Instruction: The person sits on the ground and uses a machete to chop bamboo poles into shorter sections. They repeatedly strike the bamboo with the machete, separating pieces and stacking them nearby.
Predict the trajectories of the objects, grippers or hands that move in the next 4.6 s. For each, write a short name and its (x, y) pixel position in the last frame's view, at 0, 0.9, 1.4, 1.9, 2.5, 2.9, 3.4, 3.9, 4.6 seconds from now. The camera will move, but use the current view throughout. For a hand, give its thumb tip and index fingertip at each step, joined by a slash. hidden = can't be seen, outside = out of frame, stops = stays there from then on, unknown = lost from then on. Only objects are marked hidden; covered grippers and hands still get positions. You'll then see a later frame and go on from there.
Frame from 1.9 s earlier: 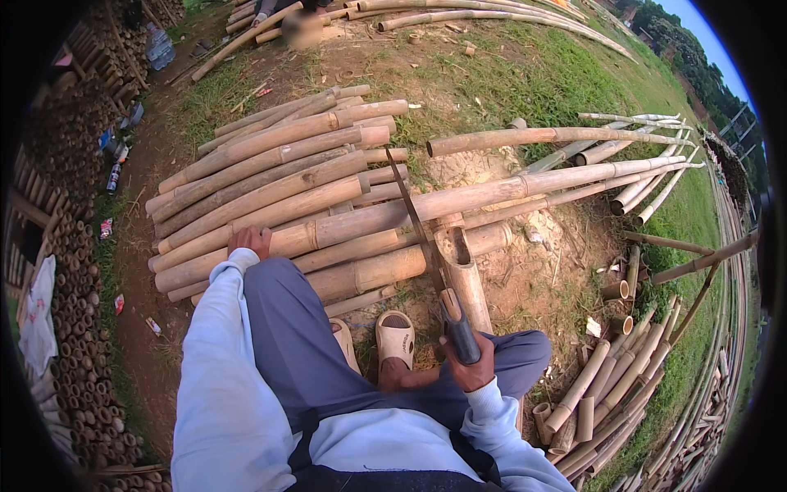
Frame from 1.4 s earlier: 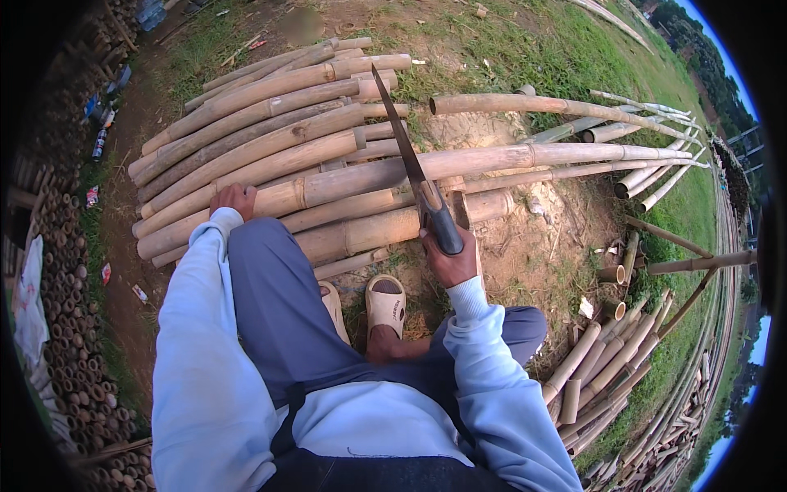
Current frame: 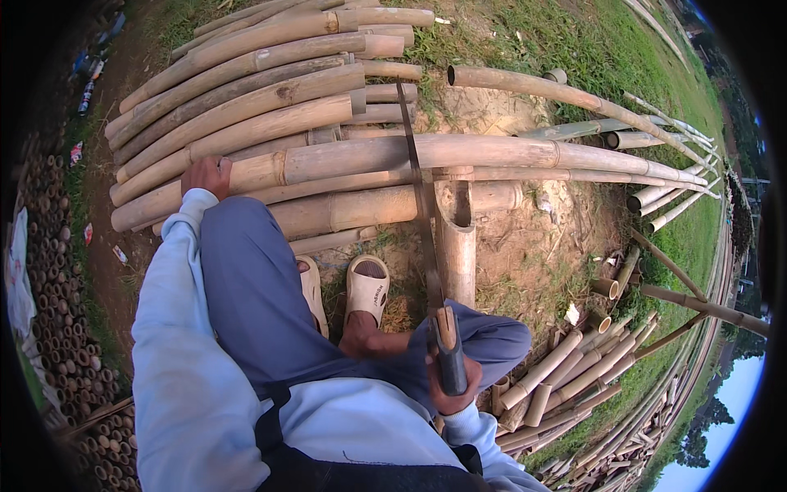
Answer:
hand saw with dark handle: (430, 252) (431, 250) (420, 189) (418, 159) (420, 148) stops
left hand: (225, 160)/(219, 166) (225, 153)/(216, 159) (225, 154)/(216, 158) (233, 152)/(224, 160) (240, 149)/(233, 154) stops
right hand: (429, 345)/(433, 328) (427, 349)/(431, 337) (416, 287)/(421, 283) (415, 233)/(421, 233) (414, 225)/(422, 220) (416, 222)/(423, 221) (415, 222)/(423, 221) (418, 224)/(423, 230) (418, 223)/(424, 231)

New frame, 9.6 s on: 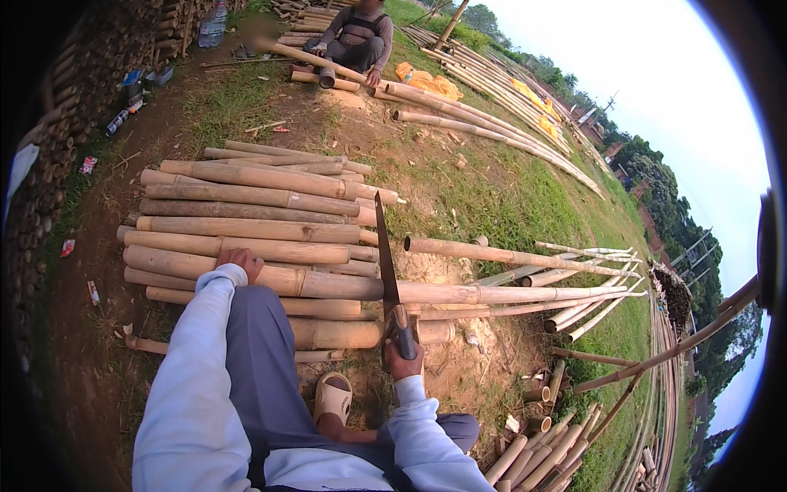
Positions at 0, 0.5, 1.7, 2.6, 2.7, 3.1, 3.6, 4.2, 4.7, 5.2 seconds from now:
hand saw with dark handle: (391, 290) (391, 291) (387, 289) (388, 294) (391, 321) (390, 303) (397, 332) (385, 292) stops
left hand: (258, 259)/(246, 262) (256, 260)/(245, 262) (251, 261)/(241, 261) (252, 258)/(237, 261) (250, 259)/(235, 259) (246, 257)/(229, 260) (247, 260)/(228, 264) (250, 257)/(234, 261) stops
right hand: (387, 340)/(389, 342) (385, 341)/(388, 345) (379, 343)/(382, 340) (383, 348)/(387, 345) (387, 383)/(392, 375) (385, 356)/(387, 356) (397, 393)/(400, 383) (374, 342)/(379, 339) stops

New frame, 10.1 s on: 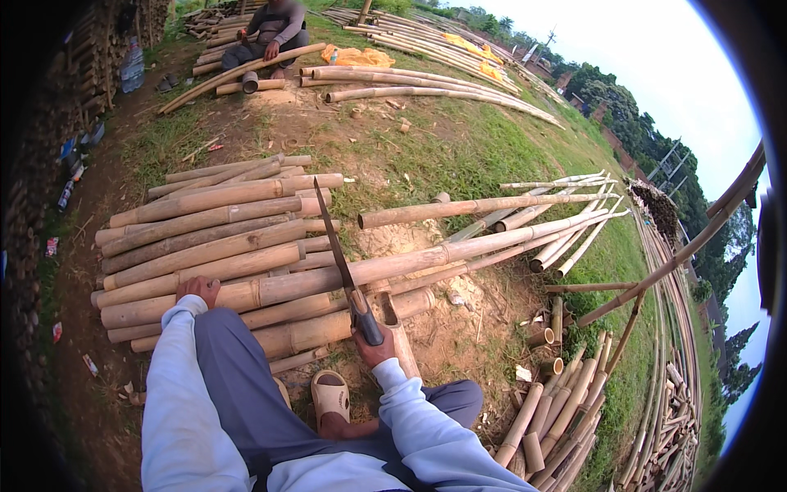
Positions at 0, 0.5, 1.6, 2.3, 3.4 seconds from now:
hand saw with dark handle: (347, 277) (346, 277) (344, 280) (343, 279) (373, 344)
right hand: (354, 329)/(358, 329) (353, 332)/(357, 328) (346, 334)/(351, 326) (346, 330)/(352, 323) (391, 414)/(393, 400)

